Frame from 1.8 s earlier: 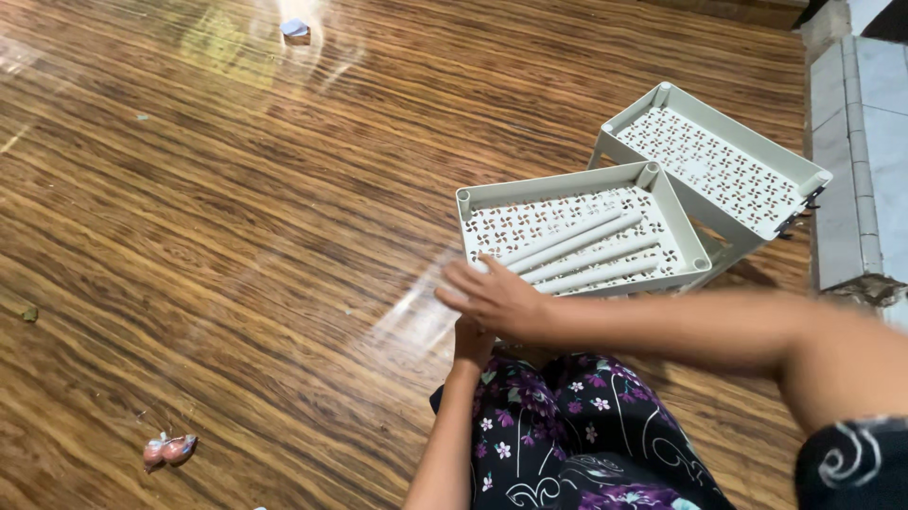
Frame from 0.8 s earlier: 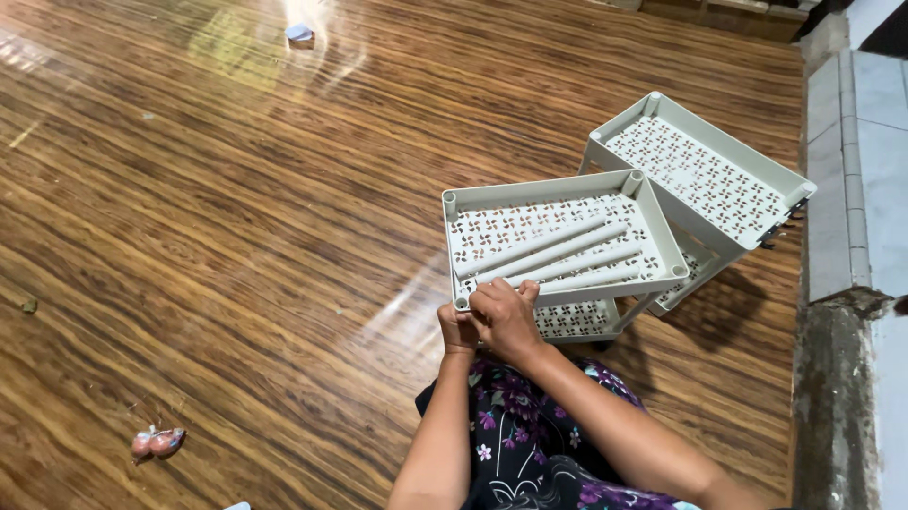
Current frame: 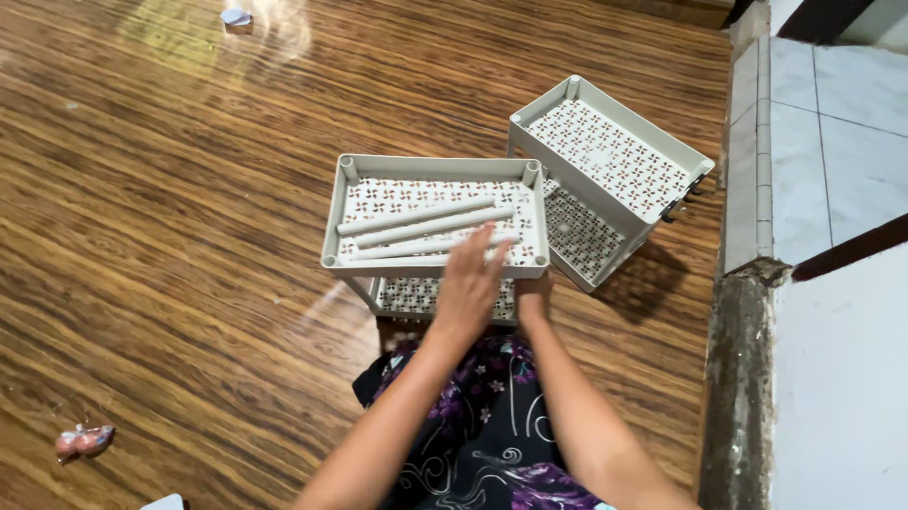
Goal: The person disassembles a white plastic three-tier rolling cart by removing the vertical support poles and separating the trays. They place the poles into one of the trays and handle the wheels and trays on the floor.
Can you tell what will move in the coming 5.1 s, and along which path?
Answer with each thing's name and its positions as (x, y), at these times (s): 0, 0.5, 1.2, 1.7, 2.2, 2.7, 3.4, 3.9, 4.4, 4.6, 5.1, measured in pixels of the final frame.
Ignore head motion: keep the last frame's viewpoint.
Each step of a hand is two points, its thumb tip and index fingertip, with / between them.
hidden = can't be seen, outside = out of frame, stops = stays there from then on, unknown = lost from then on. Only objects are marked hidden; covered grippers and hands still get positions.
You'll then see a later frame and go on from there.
white perforated tray: (437, 215) (431, 221) (441, 239) (447, 220) (463, 232) (475, 239) (477, 243) (475, 233) (476, 231) (483, 231) (490, 235)
white tray with caster wheels: (426, 297) (436, 298) (499, 319) (453, 306) (472, 316) (485, 319) (488, 326) (457, 331) (470, 328) (471, 331) (476, 333)
left hand: (485, 280)/(501, 244) (538, 269)/(552, 247) (576, 292)/(598, 286) (354, 284)/(322, 261) (392, 320)/(377, 293) (401, 314)/(402, 313) (394, 315)/(401, 313) (398, 312)/(401, 310) (402, 314)/(402, 307) (409, 316)/(408, 306) (418, 316)/(416, 301)
right hand: (517, 262)/(515, 259) (511, 261)/(522, 258) (549, 261)/(555, 255) (471, 314)/(493, 296) (391, 292)/(387, 282) (401, 308)/(391, 307) (403, 306)/(392, 308) (363, 317)/(366, 318) (397, 311)/(391, 309) (402, 331)/(402, 326) (405, 339)/(410, 333)

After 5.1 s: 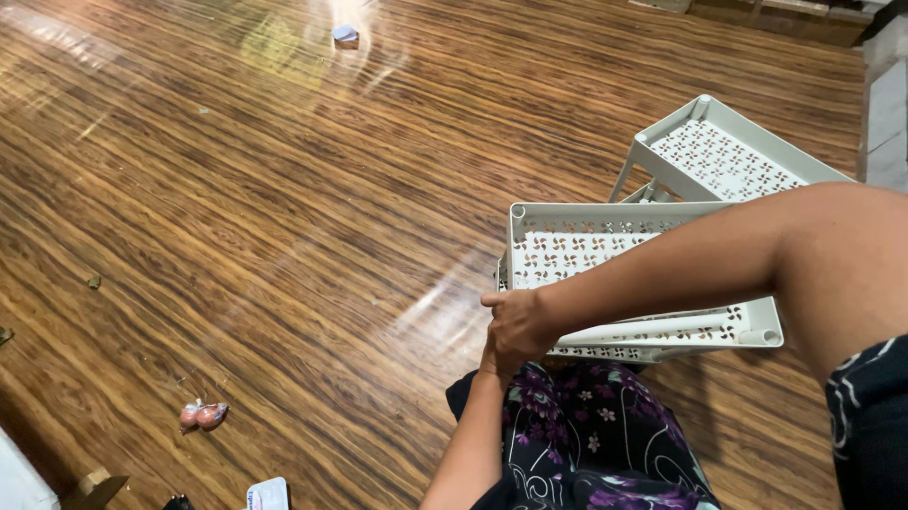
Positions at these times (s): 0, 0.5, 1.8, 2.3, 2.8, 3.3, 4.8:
white perforated tray: (617, 252) (619, 250) (583, 211) (579, 227) (574, 238) (582, 233) (643, 218)
white tray with caster wheels: (596, 353) (594, 351) (574, 378) (588, 404) (558, 411) (551, 395) (553, 399)
white plastic pole: hidden hidden (590, 333) (619, 365) (630, 359) (635, 360) (649, 379)
white plastic pole: hidden hidden hidden (579, 293) (548, 313) (524, 304) (626, 323)
left hand: (528, 328)/(525, 313) (522, 318)/(516, 300) (612, 273)/(614, 276) (637, 291)/(642, 296) (650, 281)/(653, 282) (667, 303)/(670, 309) (713, 297)/(719, 289)
right hand: (527, 351)/(531, 345) (518, 346)/(518, 341) (621, 209)/(632, 234) (593, 233)/(633, 243) (583, 221)/(618, 238) (608, 250)/(624, 266) (666, 266)/(701, 234)

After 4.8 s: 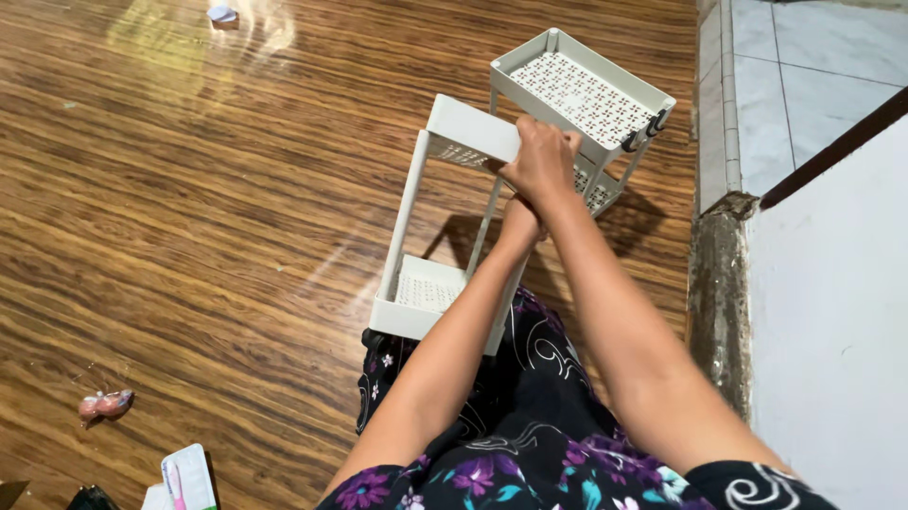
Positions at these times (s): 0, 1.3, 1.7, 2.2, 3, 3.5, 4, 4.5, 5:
white perforated tray: (482, 135) (456, 141) (448, 140) (449, 146) (442, 155) (445, 157) (447, 154) (426, 72) (426, 72)
white tray with caster wheels: (433, 300) (445, 313) (415, 303) (399, 290) (409, 290) (413, 286) stops
white plastic pole: (514, 276) (522, 290) (494, 241) (479, 214) (459, 246) (465, 238) stops
white plastic pole: hidden hidden hidden hidden (508, 196) (505, 204) (503, 209) (508, 176) (502, 187)
white plastic pole: (484, 227) (476, 234) (409, 214) (427, 213) (426, 218) (427, 218) (428, 212) (431, 177) (427, 182)
left hand: (550, 199)/(555, 193) (540, 201)/(545, 201) (500, 178)/(518, 196) (483, 190)/(492, 213) (463, 214)/(471, 235) (468, 215)/(478, 240) (460, 238)/(471, 261) (458, 237)/(468, 264) (469, 240)/(477, 265)
right hand: (498, 167)/(518, 136) (483, 124)/(494, 140) (623, 164)/(609, 159) (495, 198)/(531, 135) (499, 211)/(469, 208) (518, 241)/(477, 238) (510, 230)/(469, 224) (511, 202)/(471, 192) (522, 237)/(482, 230)

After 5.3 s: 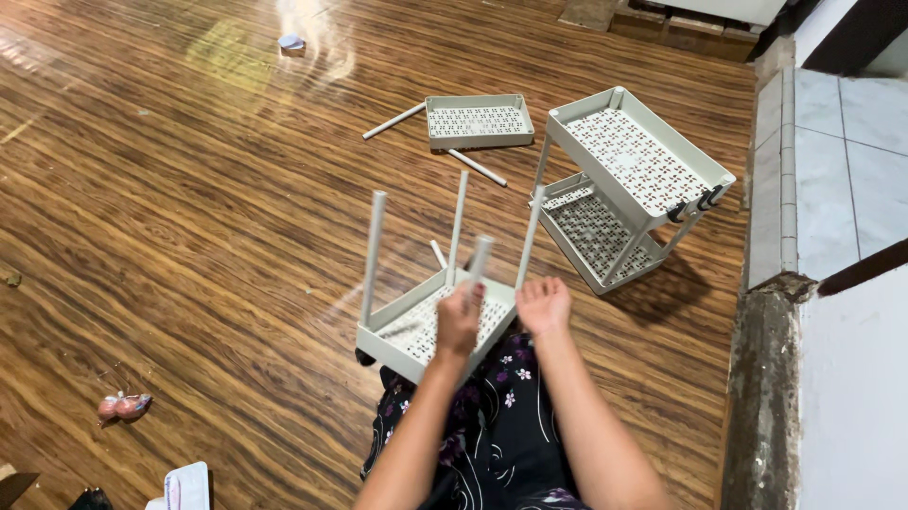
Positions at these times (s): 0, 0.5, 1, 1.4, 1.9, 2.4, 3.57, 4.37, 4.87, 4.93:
white perforated tray: (478, 120) (478, 120) (478, 120) (478, 120) (478, 120) (478, 120) (478, 120) (476, 106) (465, 134) (465, 134)
white tray with caster wheels: (430, 326) (395, 259) (340, 178) (342, 122) stops
white plastic pole: (394, 120) (394, 120) (394, 120) (394, 120) (394, 120) (394, 120) (369, 71) (473, 109) hidden hidden
white plastic pole: (478, 167) (478, 167) (478, 167) (478, 167) (469, 189) (503, 158) hidden hidden hidden hidden
white plastic pole: (438, 255) (438, 255) (438, 255) (433, 24) (443, 46) (450, 7) hidden hidden hidden hidden
white plastic pole: (471, 283) (360, 265) (311, 202) (340, 124) stops
white plastic pole: (529, 238) (492, 198) (378, 92) (390, 6) stops
white plastic pole: (457, 229) (434, 165) (320, 82) (344, 9) stops
left hand: (475, 284)/(478, 301) (372, 267)/(372, 269) (312, 223)/(319, 233) (410, 199)/(387, 210) (425, 172)/(409, 154) (437, 191)/(428, 172) unknown
right hand: (556, 276)/(546, 274) (481, 247)/(496, 235) (483, 262)/(492, 249) (468, 186)/(471, 176) (472, 184)/(472, 179) (505, 140)/(498, 136) (369, 72)/(367, 67) (454, 126)/(459, 114) (465, 172)/(468, 167) (473, 179)/(476, 169)

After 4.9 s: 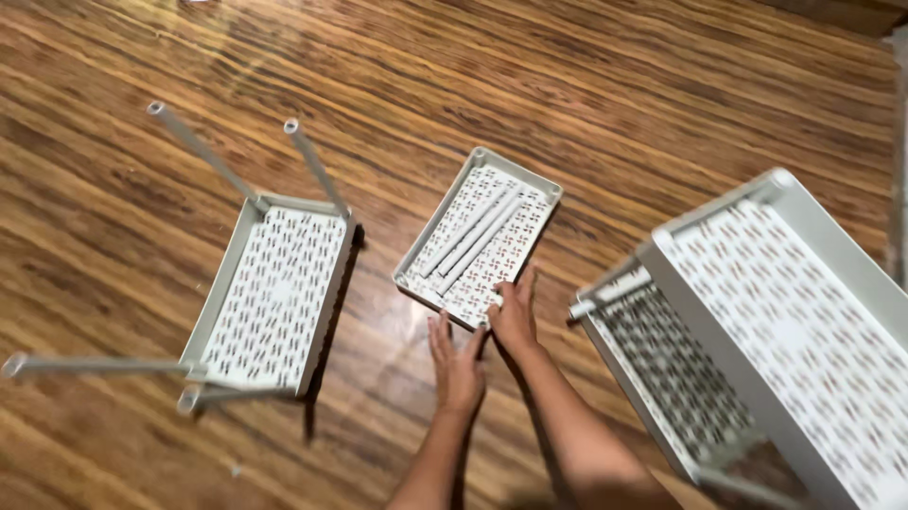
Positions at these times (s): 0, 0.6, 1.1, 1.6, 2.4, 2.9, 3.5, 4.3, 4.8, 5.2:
white perforated tray: (478, 238) (521, 385) (526, 417) (518, 403) (571, 469) stops
white tray with caster wheels: (272, 295) (272, 295) (272, 295) (272, 295) outside outside outside outside outside outside
white plastic pole: (613, 293) (613, 293) (613, 293) (560, 415) (575, 422) (575, 422) (575, 422) (575, 422) hidden hidden
white plastic pole: (238, 395) (238, 395) (238, 395) (238, 395) (373, 501) outside outside (553, 471) hidden hidden
white plastic pole: (318, 167) (318, 167) (318, 167) (318, 167) (336, 345) outside outside outside (570, 497) outside
white plastic pole: (206, 154) (206, 154) (206, 154) (206, 154) (191, 437) outside outside outside outside outside
left hand: (474, 362)/(482, 327) (504, 433)/(503, 409) (464, 425)/(443, 398) (468, 420)/(460, 414) (383, 475)/(369, 454) outside outside outside outside outside
right hand: (494, 307)/(496, 291) (561, 414)/(565, 405) (590, 326)/(573, 344) (535, 441)/(529, 450) outside/(429, 508) outside outside (553, 506)/(560, 472) outside outside

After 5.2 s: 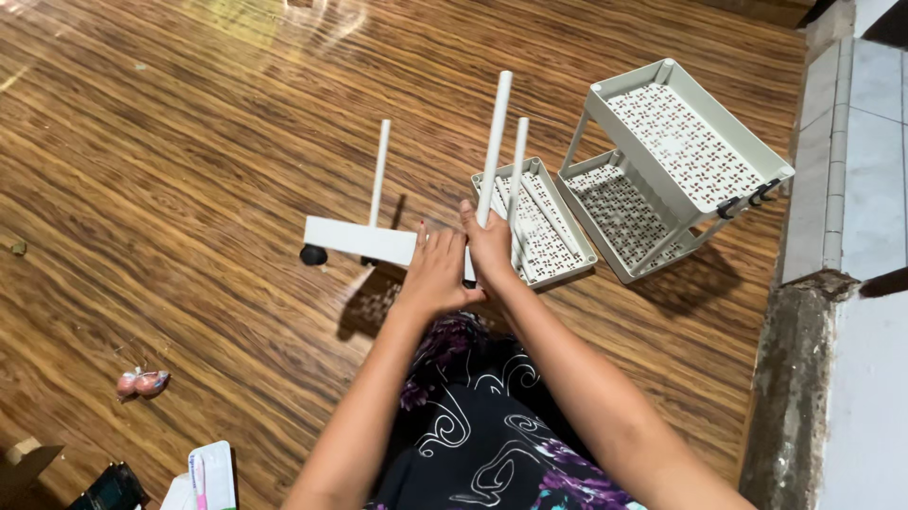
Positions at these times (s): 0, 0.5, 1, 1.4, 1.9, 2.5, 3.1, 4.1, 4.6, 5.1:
white tray with caster wheels: (402, 248) (417, 251) (403, 236) (397, 244) (416, 264) (380, 248) (411, 263) (432, 181) (457, 255) (376, 246)
white plastic pole: (492, 163) (488, 161) (491, 162) (502, 167) (519, 166) (529, 142) (527, 256) hidden hidden hidden
white plastic pole: (516, 177) (541, 180) (536, 164) (539, 199) (575, 219) (519, 139) (474, 170) (557, 149) (524, 145) (524, 244)
left hand: (483, 292)/(458, 242) (479, 286)/(464, 260) (467, 287)/(460, 268) (464, 271)/(437, 276) (452, 258)/(443, 272) (436, 261)/(426, 276) (404, 245)/(400, 263) (461, 264)/(455, 232) (474, 265)/(453, 253) (440, 268)/(418, 262)
right hand: (462, 203)/(466, 228) (462, 198)/(466, 231) (459, 205)/(468, 242) (477, 176)/(476, 216) (497, 173)/(489, 213) (517, 146)/(505, 190) (523, 230)/(523, 228) (515, 159)/(502, 207) (516, 123)/(506, 151) (532, 233)/(535, 233)

